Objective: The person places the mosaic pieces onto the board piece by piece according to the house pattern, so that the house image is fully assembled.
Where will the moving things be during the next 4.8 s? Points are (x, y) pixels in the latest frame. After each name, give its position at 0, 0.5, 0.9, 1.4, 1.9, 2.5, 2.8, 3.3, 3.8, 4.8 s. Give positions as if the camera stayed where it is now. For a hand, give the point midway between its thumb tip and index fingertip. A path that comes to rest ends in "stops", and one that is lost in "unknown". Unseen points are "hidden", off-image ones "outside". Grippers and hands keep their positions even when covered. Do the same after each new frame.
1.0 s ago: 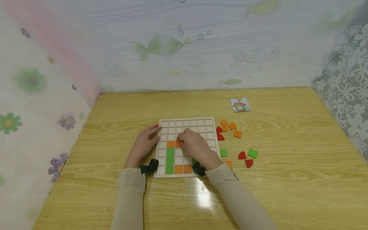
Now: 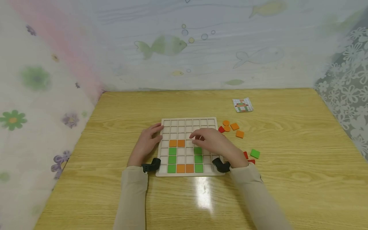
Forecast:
orange square tile: (230, 165) (230, 165) (230, 165) (230, 165) (228, 164) (229, 160) (229, 159) (230, 158) (227, 150) (207, 142)
green square tile: (225, 153) (225, 153) (225, 153) (225, 153) (225, 153) (225, 153) (224, 150) (225, 144) hidden hidden
right hand: (190, 140) (204, 146) (213, 153) (223, 161) (225, 163) (227, 160) (227, 159) (226, 158) (222, 152) (203, 143)

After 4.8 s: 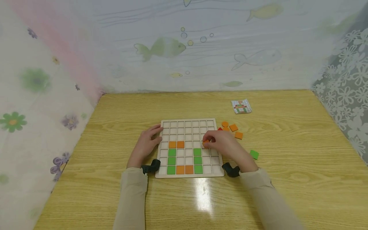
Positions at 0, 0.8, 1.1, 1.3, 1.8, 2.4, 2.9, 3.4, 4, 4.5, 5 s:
orange square tile: (206, 143) (191, 142) (189, 143) stops
right hand: (202, 144) (188, 140) (186, 141) (186, 143) (188, 141) (200, 136) (214, 132) (225, 132) (233, 132) (235, 133) (235, 135)

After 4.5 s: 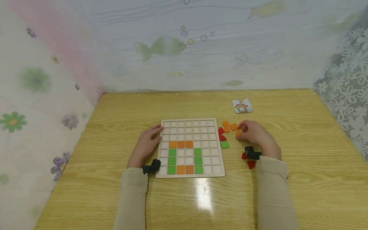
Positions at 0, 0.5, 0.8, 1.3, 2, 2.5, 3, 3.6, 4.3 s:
orange square tile: (239, 135) (239, 134) (238, 134) (232, 134) (209, 136) (198, 139) (196, 144) stops
right hand: (236, 133) (236, 135) (236, 134) (230, 132) (207, 134) (195, 139) stops

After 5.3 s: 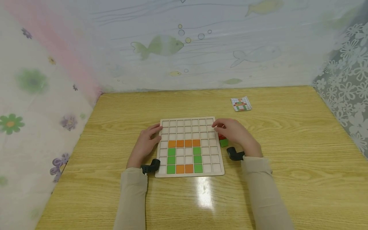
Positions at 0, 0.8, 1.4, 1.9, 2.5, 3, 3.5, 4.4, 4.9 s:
red quarter-circle tile: (251, 162) (251, 162) (251, 162) (251, 162) (249, 162) (244, 165) (241, 167) (219, 144) (208, 141)
right hand: (212, 128) (227, 127) (244, 147) (249, 161) (248, 164) (241, 169) (239, 169) (217, 148) (205, 144)

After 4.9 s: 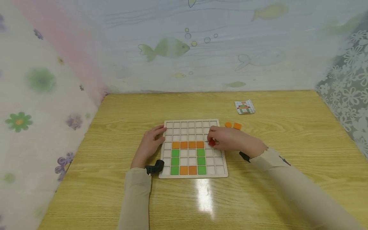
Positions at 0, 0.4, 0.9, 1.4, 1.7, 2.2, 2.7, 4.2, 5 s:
red quarter-circle tile: (248, 156) (248, 156) (248, 156) (248, 156) (248, 156) (248, 156) (248, 156) (244, 154) (223, 143)
right hand: (209, 145) (206, 145) (205, 145) (205, 143) (212, 141) (229, 143) (244, 153) (240, 157) (222, 145)

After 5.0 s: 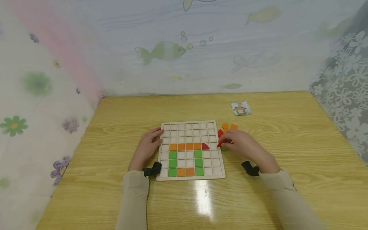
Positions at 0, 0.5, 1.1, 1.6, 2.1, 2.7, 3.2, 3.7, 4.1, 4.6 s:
red quarter-circle tile: (220, 144) (201, 145) (178, 146) (167, 146) (165, 148) stops
right hand: (219, 146) (199, 143) (177, 143) (166, 142) (164, 145) (162, 146) (180, 148) (209, 139) (219, 136) (227, 135)

